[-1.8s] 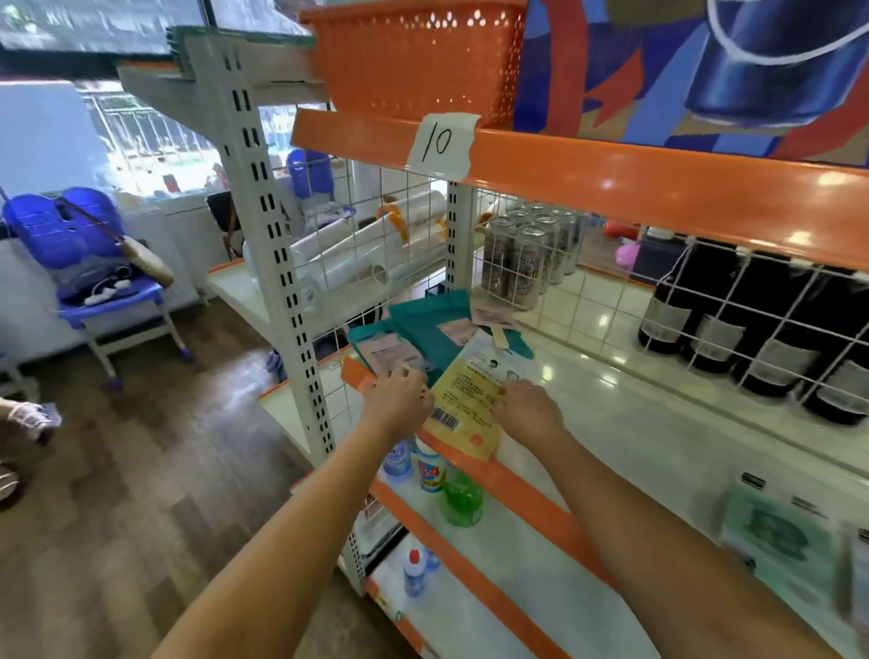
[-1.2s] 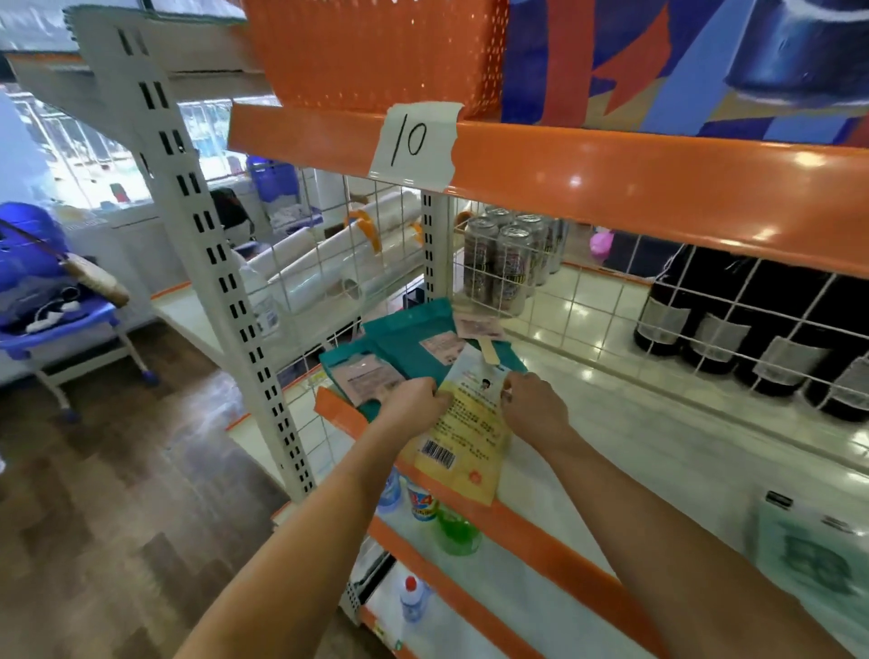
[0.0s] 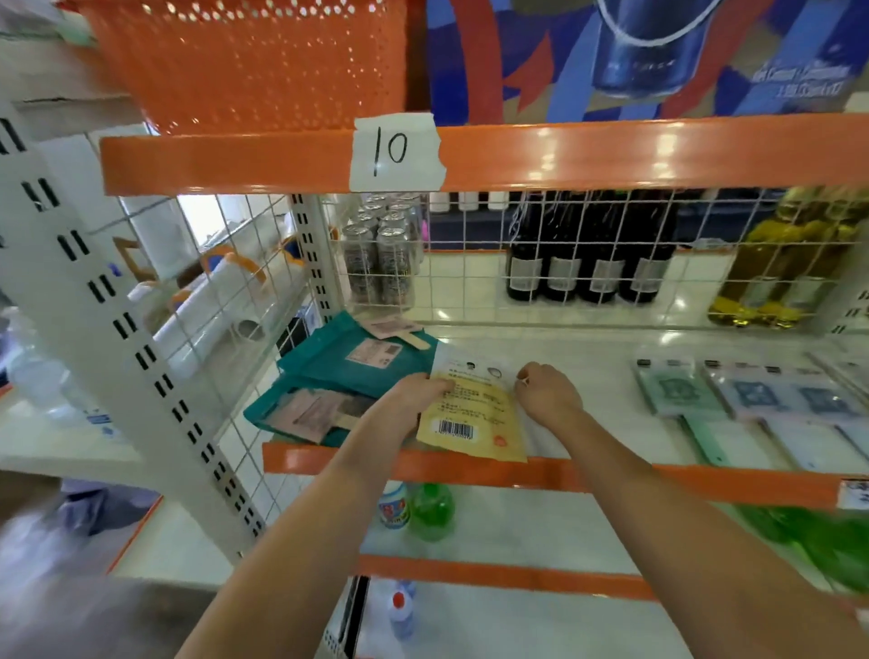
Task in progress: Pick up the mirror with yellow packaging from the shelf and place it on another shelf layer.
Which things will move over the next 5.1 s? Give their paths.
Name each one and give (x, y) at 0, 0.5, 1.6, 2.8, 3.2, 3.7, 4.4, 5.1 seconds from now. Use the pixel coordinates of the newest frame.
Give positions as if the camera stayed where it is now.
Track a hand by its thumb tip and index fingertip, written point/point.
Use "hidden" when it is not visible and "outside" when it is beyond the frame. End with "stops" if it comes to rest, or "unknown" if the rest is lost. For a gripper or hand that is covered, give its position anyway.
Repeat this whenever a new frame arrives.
hand mirror in yellow packaging: (474, 402) (629, 404) outside outside outside outside outside outside
left hand: (455, 385)/(447, 391) (610, 388)/(605, 383) outside outside outside outside outside outside
right hand: (521, 377)/(521, 375) (713, 401)/(702, 412) outside unknown

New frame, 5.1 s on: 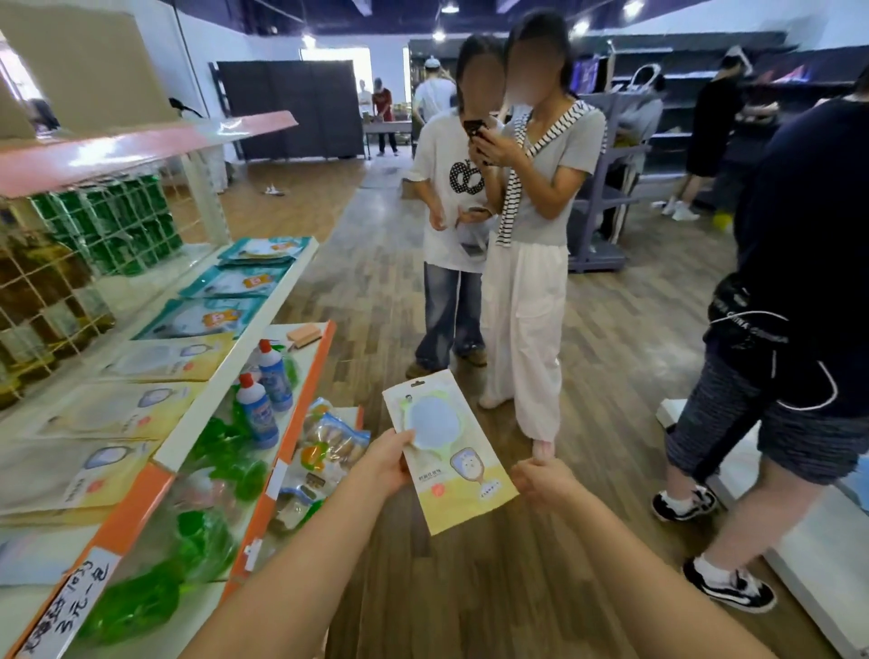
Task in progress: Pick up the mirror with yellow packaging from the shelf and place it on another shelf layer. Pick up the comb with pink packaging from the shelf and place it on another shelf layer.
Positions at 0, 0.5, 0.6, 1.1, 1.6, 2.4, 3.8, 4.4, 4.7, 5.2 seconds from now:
hand mirror in yellow packaging: (448, 450) (432, 442) (423, 438) (385, 397) (351, 373) (238, 356) (126, 430) (117, 432) stops
left hand: (418, 436)/(425, 430) (406, 422)/(408, 411) (397, 416)/(399, 408) (359, 374)/(362, 375) (326, 353)/(326, 357) (215, 338)/(210, 347) (83, 412)/(65, 443) (76, 438)/(45, 459) (24, 520)/outside outside
right hand: (519, 464)/(513, 472) (487, 433)/(485, 433) (477, 425)/(476, 426) (428, 372)/(429, 375) (382, 334)/(387, 342) (265, 312)/(270, 320) (143, 337)/(146, 346) (97, 390)/(86, 399) (28, 485)/outside outside

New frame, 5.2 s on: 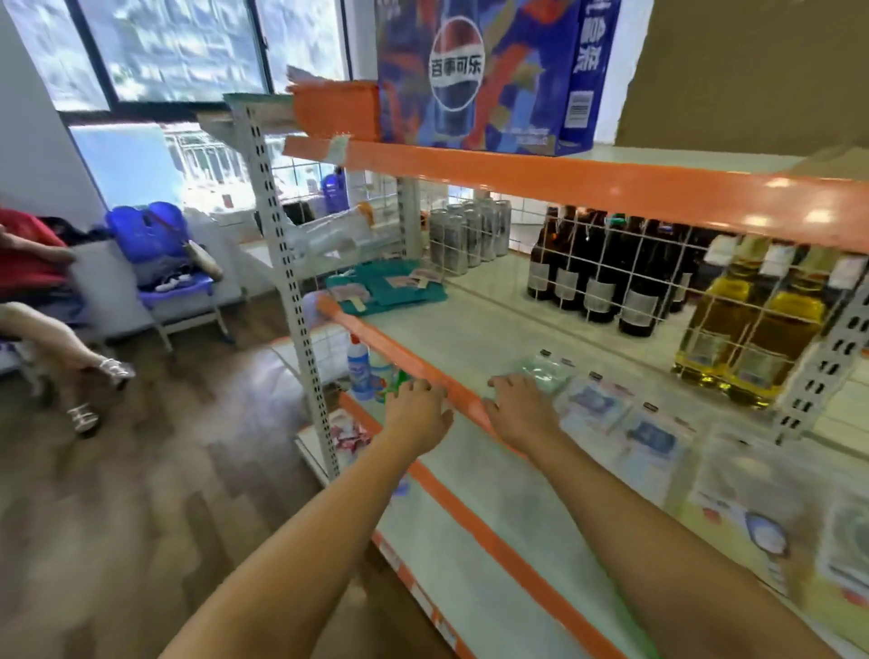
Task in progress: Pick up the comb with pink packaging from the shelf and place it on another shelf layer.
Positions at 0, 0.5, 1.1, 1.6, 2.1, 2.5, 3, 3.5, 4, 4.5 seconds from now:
cream comb in pink packaging: (424, 274) (424, 274) (424, 274) (424, 274) (424, 274) (423, 274) (421, 271) (439, 286) (475, 318) (535, 431)
left hand: (449, 409)/(440, 387) (385, 374)/(380, 365) (388, 322)/(386, 320) (391, 290)/(393, 286) (390, 288)/(396, 281) (396, 284)/(399, 282) (398, 284)/(404, 276) (408, 297)/(417, 294) (446, 331)/(461, 327) (497, 433)/(518, 431)
right hand: (485, 394)/(491, 379) (421, 360)/(428, 351) (420, 317)/(429, 316) (426, 291)/(432, 299) (423, 281)/(429, 290) (413, 276)/(421, 280) (411, 282)/(416, 286) (419, 305)/(426, 305) (450, 346)/(454, 342) (492, 465)/(499, 463)

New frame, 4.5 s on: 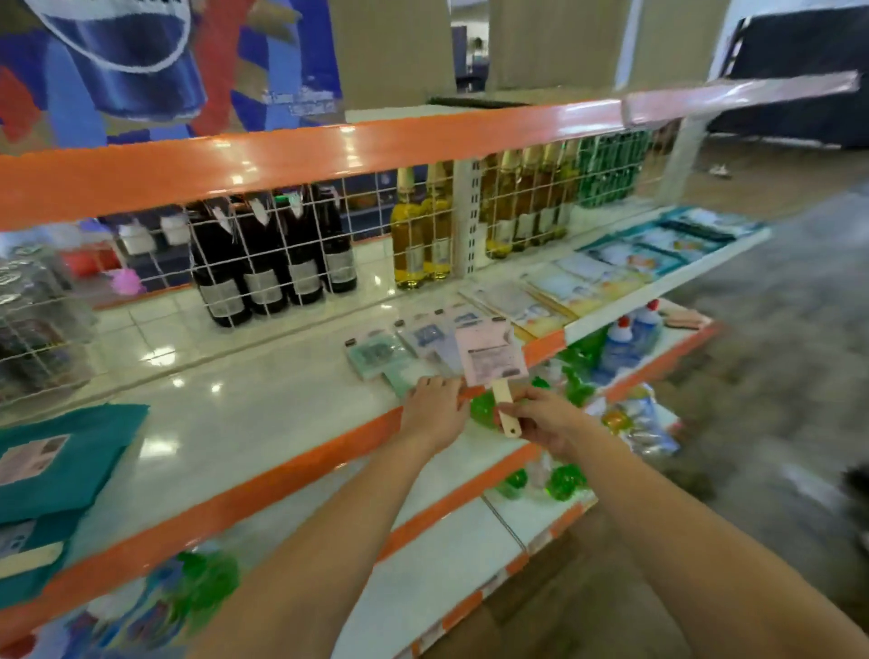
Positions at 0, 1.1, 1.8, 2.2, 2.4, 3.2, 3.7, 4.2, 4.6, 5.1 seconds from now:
cream comb in pink packaging: (492, 359) (720, 471) (686, 480) (669, 470) (668, 478) (690, 491) (664, 456) (632, 368) (559, 344) (502, 306)
left hand: (466, 396)/(460, 384) (664, 469)/(665, 466) (675, 469)/(679, 466) (661, 462)/(664, 463) (662, 460)/(666, 466) (662, 484)/(676, 488) (641, 445)/(648, 444) (617, 364)/(619, 363) (546, 342)/(551, 341) (491, 306)/(489, 305)
right hand: (498, 410)/(502, 402) (693, 530)/(706, 530) (669, 545)/(675, 543) (672, 530)/(684, 527) (671, 541)/(677, 537) (674, 546)/(659, 530) (707, 513)/(698, 515) (686, 402)/(681, 415) (619, 362)/(612, 367) (549, 306)/(544, 314)

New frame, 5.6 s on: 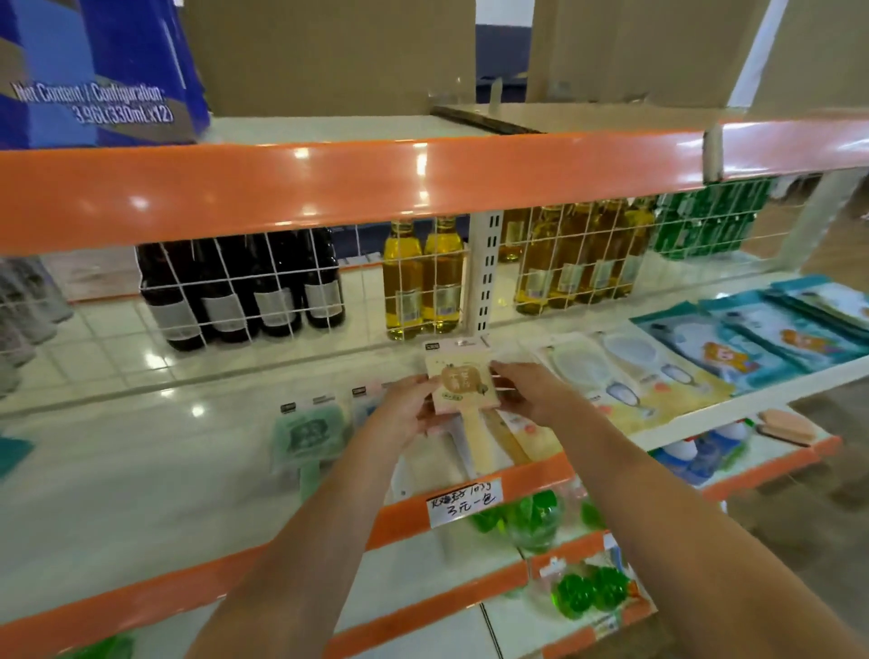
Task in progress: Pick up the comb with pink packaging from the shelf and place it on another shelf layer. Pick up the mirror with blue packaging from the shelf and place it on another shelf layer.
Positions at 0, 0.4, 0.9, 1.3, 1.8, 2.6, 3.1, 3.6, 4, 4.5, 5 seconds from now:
cream comb in pink packaging: (463, 382) (451, 374) (447, 399) (447, 399) (449, 401) stops
left hand: (444, 381)/(448, 380) (412, 370)/(415, 367) (388, 378)/(390, 373) (393, 379)/(394, 374) (398, 380)/(400, 376) (386, 382)/(382, 375) (304, 458)/(277, 444) (52, 566)/(12, 550) outside outside outside
right hand: (488, 369)/(484, 375) (473, 365)/(467, 359) (466, 388)/(470, 386) (470, 389)/(472, 393) (467, 391)/(480, 392) (448, 367)/(447, 364) (347, 428)/(337, 414) (140, 522)/(137, 494) outside outside outside

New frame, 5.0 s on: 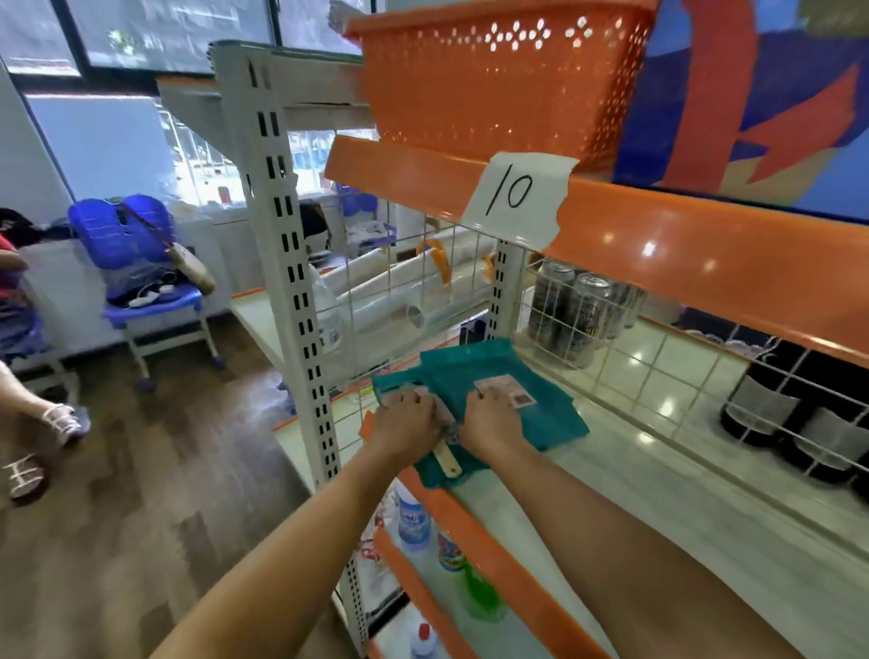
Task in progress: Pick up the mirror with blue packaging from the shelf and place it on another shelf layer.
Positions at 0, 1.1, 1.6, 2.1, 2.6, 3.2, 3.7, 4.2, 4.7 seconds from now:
round mirror in teal-blue packaging: (505, 394) (518, 385) (516, 387) (528, 394) (635, 448) outside hidden hidden hidden
left hand: (438, 416)/(425, 410) (442, 412)/(437, 401) (446, 408)/(443, 407) (481, 439)/(485, 425) (542, 510)/(551, 485) outside unknown
right hand: (463, 421)/(477, 392) (496, 399)/(502, 381) (517, 383)/(516, 371) (545, 412)/(543, 382) (696, 496)/(698, 487) outside unknown

